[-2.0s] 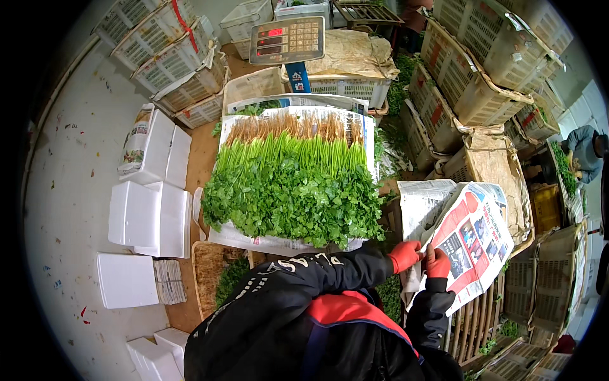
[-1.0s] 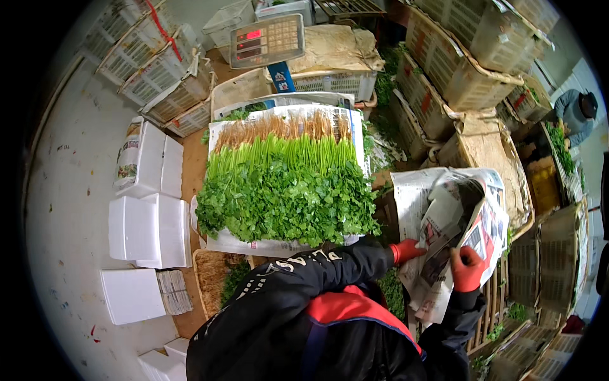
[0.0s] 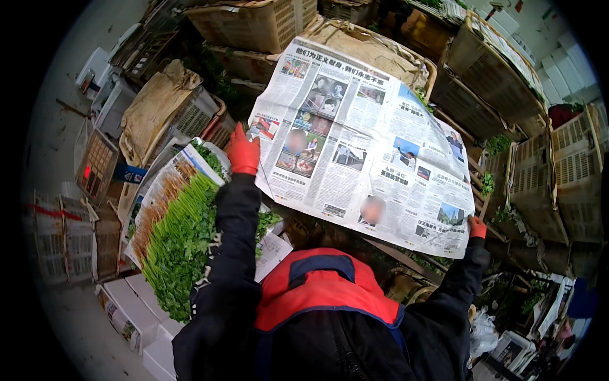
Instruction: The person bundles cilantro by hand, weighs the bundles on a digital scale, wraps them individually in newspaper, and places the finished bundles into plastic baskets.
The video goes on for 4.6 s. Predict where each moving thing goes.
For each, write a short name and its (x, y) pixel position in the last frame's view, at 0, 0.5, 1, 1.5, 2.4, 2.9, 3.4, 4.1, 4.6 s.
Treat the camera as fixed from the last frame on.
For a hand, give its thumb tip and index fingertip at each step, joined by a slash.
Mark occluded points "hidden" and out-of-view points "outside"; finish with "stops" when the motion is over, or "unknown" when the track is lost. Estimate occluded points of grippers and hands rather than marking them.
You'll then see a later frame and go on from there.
newspaper with red front page: (362, 152) (362, 176) (299, 170) (299, 170) (299, 170) (299, 170) (299, 170) hidden hidden
newspaper sheet with blue and red photos: (362, 148) (376, 150) (293, 23) (222, 41) (78, 204) (156, 264) (160, 271) (153, 284) (141, 295)
left hand: (248, 138)/(235, 127) (353, 222)/(358, 202) (202, 112)/(219, 102) (141, 147)/(130, 123) (78, 302)/(64, 293) (170, 320)/(167, 317) (161, 314)/(161, 310) (160, 302)/(162, 304) (167, 320)/(163, 318)
right hand: (462, 210)/(461, 213) (509, 129)/(490, 105) (381, 106)/(394, 66) (349, 19)/(344, 16) (173, 93)/(161, 82) (250, 185)/(244, 166) (262, 166)/(257, 149) (155, 294)/(154, 298) (148, 293)/(146, 300)

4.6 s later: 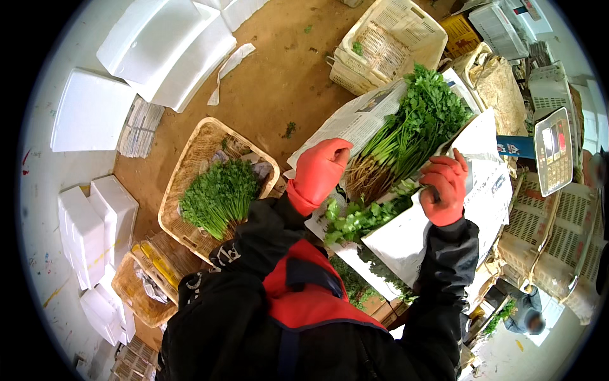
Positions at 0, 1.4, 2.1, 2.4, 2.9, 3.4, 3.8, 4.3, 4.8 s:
newspaper sheet with blue and red photos: (452, 205) (479, 192) (465, 223) (465, 221) (448, 218) (429, 216) (420, 221) (421, 219) (426, 227)
bunch of cilantro with roots: (414, 124) (414, 124) (414, 124) (419, 139) (417, 142) (397, 130) (374, 129) (368, 120) (387, 124)
left hand: (345, 151)/(349, 143) (388, 203)/(385, 174) (380, 188)/(372, 148) (376, 186)/(366, 152) (376, 165)/(369, 160) (385, 174)/(379, 166) (365, 177)/(359, 163) (361, 171)/(362, 160) (391, 179)/(379, 173)
right hand: (433, 187)/(427, 181) (449, 218)/(452, 207) (443, 214)/(438, 200) (444, 211)/(438, 200) (432, 195)/(426, 179) (393, 161)/(378, 140) (394, 172)/(384, 153) (399, 165)/(390, 148) (419, 166)/(416, 149)

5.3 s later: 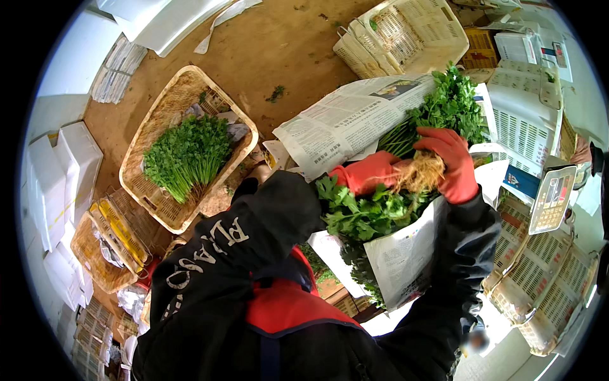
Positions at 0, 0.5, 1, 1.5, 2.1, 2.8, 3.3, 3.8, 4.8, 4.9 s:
newspaper sheet with blue and red photos: (423, 243) (421, 246) (420, 249) (418, 247) (416, 245) (422, 229) stops
bunch of cilantro with roots: (440, 124) (440, 122) (432, 122) (440, 116) (433, 123) (455, 117) (519, 114) (495, 249) (404, 379) (389, 379)
left hand: (407, 175)/(405, 179) (401, 168)/(407, 168) (403, 217)/(405, 210) (401, 216)/(404, 207) (402, 219)/(405, 207) (423, 146)/(430, 139) (412, 172)/(432, 154) (423, 126)/(409, 121) (402, 93)/(395, 91) (399, 67)/(396, 64)
right hand: (420, 165)/(423, 143) (410, 167)/(409, 147) (409, 157)/(391, 132) (406, 137)/(408, 118) (410, 160)/(409, 148) (459, 134)/(463, 121) (573, 121)/(575, 114) unknown

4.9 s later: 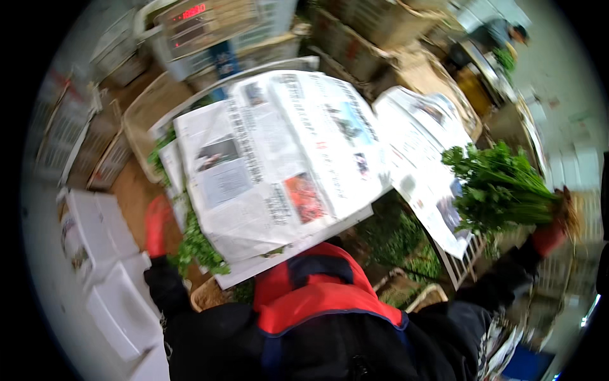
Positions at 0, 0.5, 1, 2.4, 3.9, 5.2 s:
newspaper with red front page: (423, 162) (423, 162) (423, 162) (423, 162) (436, 171) (457, 135)
bunch of cilantro with roots: (500, 190) (472, 266) (489, 244) stops
left hand: (159, 202)/(162, 197) (276, 150)/(274, 119) (392, 218)/(402, 204) (224, 158)/(199, 141) (444, 207)/(457, 192) (427, 208)/(425, 185)
right hand: (563, 202)/(563, 188) (505, 241)/(506, 238) (458, 257)/(458, 255) (362, 118)/(365, 93) (469, 227)/(473, 225) (502, 140)/(502, 132)

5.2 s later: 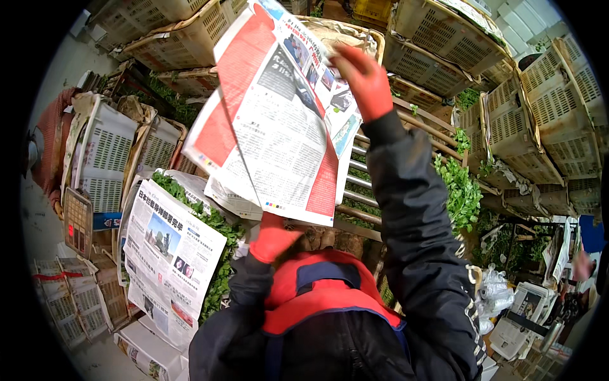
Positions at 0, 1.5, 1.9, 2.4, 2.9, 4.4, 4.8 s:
newspaper with red front page: (276, 119) (293, 130) stops
bunch of cilantro with roots: (457, 193) (457, 193) (454, 208) (462, 220) (407, 216) (404, 211) (408, 209)
left hand: (307, 229)/(294, 199) (344, 259)/(349, 254) (375, 273)/(379, 269) (454, 208)/(447, 166) (400, 190)/(390, 185) (395, 188)/(389, 189) (414, 201)/(400, 189)
right hand: (337, 63)/(335, 48) (434, 242)/(441, 217) (417, 234)/(411, 225) (486, 179)/(475, 183) (422, 189)/(426, 183) (412, 188)/(418, 177) (411, 187)/(412, 182)

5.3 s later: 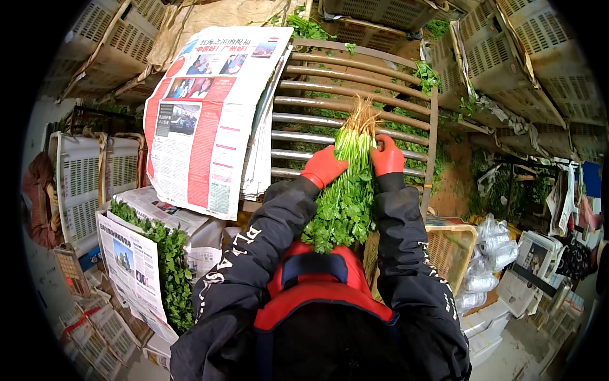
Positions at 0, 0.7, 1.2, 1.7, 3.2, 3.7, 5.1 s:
bunch of cilantro with roots: (347, 181) (346, 181) (344, 180) (348, 180) (255, 220) (109, 280) (137, 323)
left hand: (349, 159)/(341, 152) (350, 160)/(343, 154) (346, 162)/(341, 153) (345, 161)/(340, 152) (248, 214)/(238, 199) (112, 292)/(102, 283) (146, 332)/(144, 333)
right hand: (373, 148)/(378, 137) (366, 151)/(378, 142) (358, 139)/(359, 133) (371, 142)/(372, 132) (252, 236)/(244, 192) (125, 304)/(97, 267) (148, 315)/(152, 325)

